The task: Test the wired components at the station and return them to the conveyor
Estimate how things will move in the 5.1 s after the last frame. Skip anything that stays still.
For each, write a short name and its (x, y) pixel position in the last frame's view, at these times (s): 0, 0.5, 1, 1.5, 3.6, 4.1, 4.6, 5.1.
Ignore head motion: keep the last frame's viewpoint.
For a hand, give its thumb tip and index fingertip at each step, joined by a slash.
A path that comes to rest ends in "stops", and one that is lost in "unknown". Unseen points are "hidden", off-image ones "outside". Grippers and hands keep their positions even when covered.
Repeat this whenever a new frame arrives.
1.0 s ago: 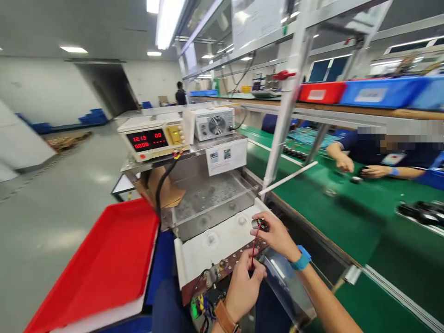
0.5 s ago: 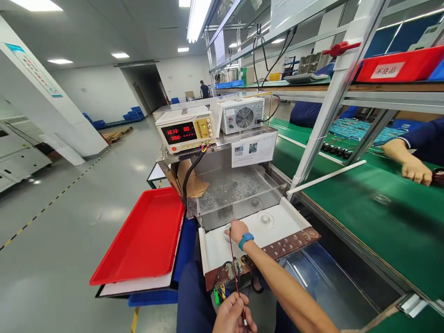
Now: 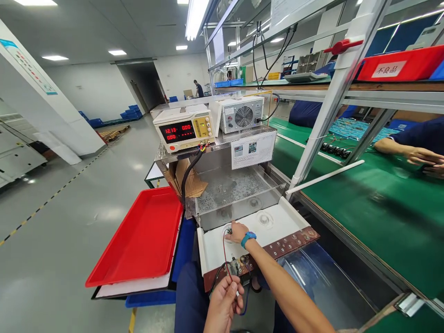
small black component with red and black wires: hidden hidden hidden hidden outside (258, 234) (227, 235) (232, 232)
left hand: (237, 280)/(239, 280) (238, 244)/(238, 245) (243, 247)/(243, 250) (242, 248)/(243, 251) unknown
right hand: (228, 238)/(231, 226) (232, 236)/(231, 229) (232, 236)/(231, 230) (231, 238)/(231, 231) outside (251, 234)/(256, 238) (225, 227)/(232, 226) (231, 238)/(230, 228)

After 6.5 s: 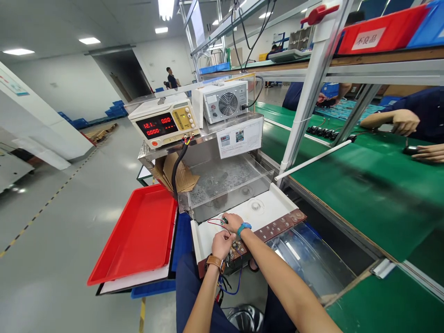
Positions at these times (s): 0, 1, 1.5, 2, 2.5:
small black component with red and black wires: (225, 220) (224, 219) (363, 192) (400, 176) (400, 176)
left hand: (235, 234)/(232, 240) (229, 231)/(228, 234) (236, 223)/(236, 215) unknown
right hand: (223, 225)/(223, 219) (223, 222)/(223, 218) (349, 188)/(359, 192) (380, 194)/(395, 188) (314, 225)/(310, 222)

